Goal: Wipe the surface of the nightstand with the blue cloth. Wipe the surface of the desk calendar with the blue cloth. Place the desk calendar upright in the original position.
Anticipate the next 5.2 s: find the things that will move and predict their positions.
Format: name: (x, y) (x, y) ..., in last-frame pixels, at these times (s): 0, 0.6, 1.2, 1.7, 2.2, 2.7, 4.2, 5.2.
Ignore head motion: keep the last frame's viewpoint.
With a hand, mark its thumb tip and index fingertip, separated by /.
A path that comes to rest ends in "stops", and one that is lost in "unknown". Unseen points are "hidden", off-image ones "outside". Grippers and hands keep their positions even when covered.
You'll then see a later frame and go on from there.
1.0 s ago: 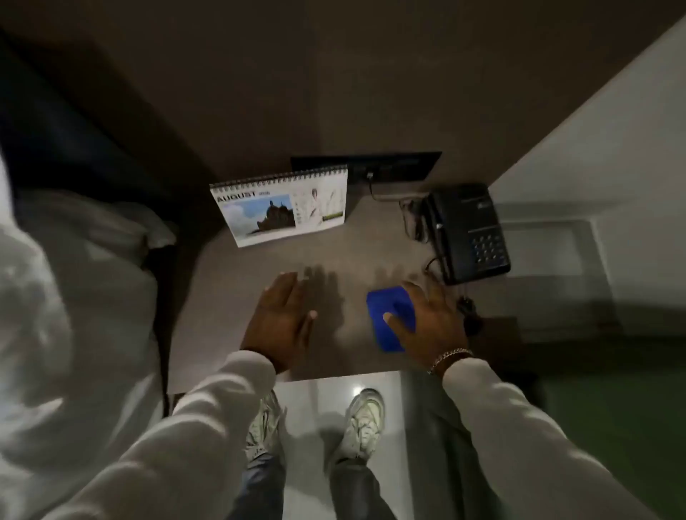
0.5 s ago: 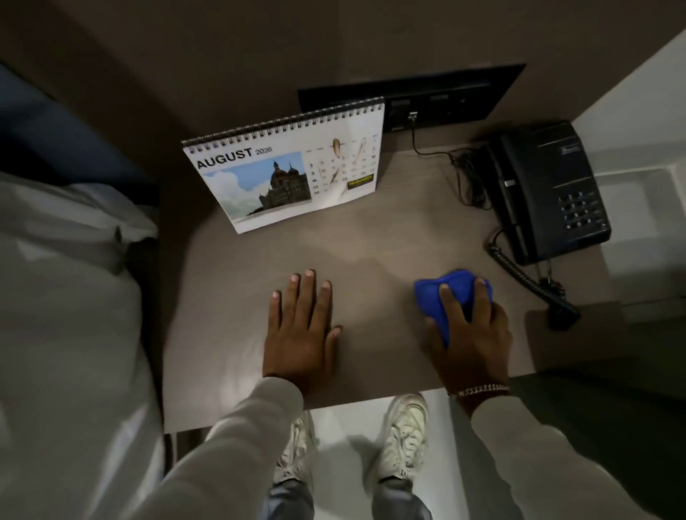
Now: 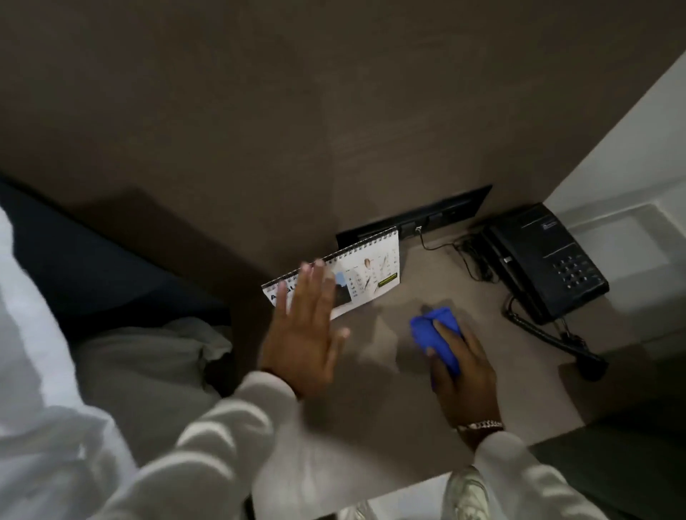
blue cloth: (437, 337) (377, 290) (377, 267) (381, 266) (367, 272) (345, 292) (487, 385) (487, 385)
white spiral desk calendar: (341, 277) (345, 283) (345, 279) (344, 278) (343, 277) (345, 279) (341, 286) (305, 302)
left hand: (346, 328)/(329, 277) (329, 309)/(341, 248) (332, 318)/(342, 249) (329, 318)/(343, 250) (325, 318)/(338, 249) (320, 316)/(342, 251) (272, 289)/(259, 281) (200, 308)/(246, 307)
right hand: (432, 351)/(438, 327) (367, 298)/(386, 275) (364, 272)/(388, 256) (370, 270)/(393, 256) (355, 277)/(380, 261) (334, 295)/(357, 278) (460, 338)/(483, 306) (367, 258)/(351, 280)

